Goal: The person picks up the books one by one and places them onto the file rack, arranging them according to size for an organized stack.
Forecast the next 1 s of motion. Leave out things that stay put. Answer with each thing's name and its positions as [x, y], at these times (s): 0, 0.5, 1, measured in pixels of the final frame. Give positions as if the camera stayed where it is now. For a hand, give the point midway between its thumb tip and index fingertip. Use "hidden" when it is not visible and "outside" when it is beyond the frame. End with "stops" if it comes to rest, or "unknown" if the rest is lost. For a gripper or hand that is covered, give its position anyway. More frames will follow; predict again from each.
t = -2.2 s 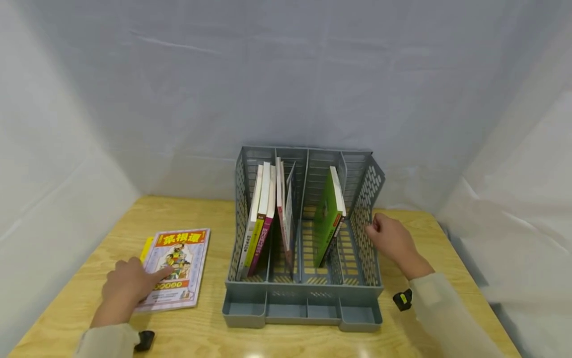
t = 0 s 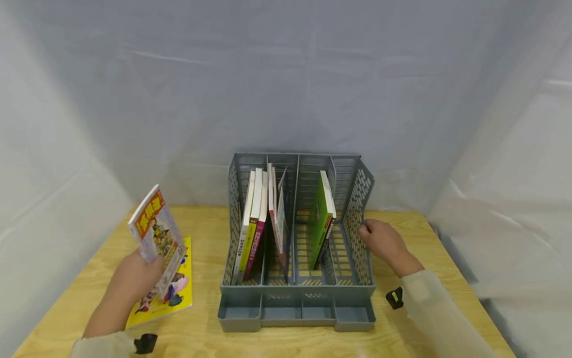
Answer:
lavender book with red title banner: hidden [137, 211] [162, 226]

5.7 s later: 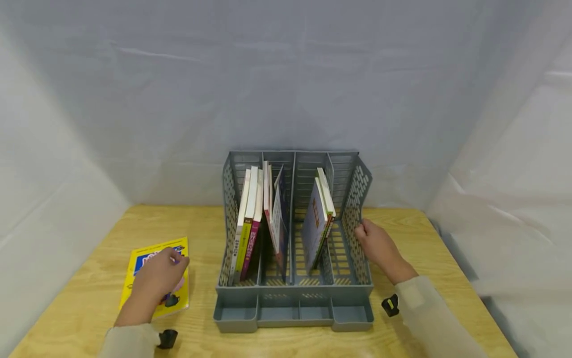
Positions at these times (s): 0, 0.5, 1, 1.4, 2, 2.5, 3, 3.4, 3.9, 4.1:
yellow book with blue title panel: [152, 278] [152, 278] [152, 278] [155, 281] [157, 280] [156, 262] [182, 239] [152, 215] [198, 255] hidden
left hand: [183, 258] [138, 276] [141, 283] [141, 280] [133, 273] [145, 254] [178, 247] [161, 219] [212, 234] unknown

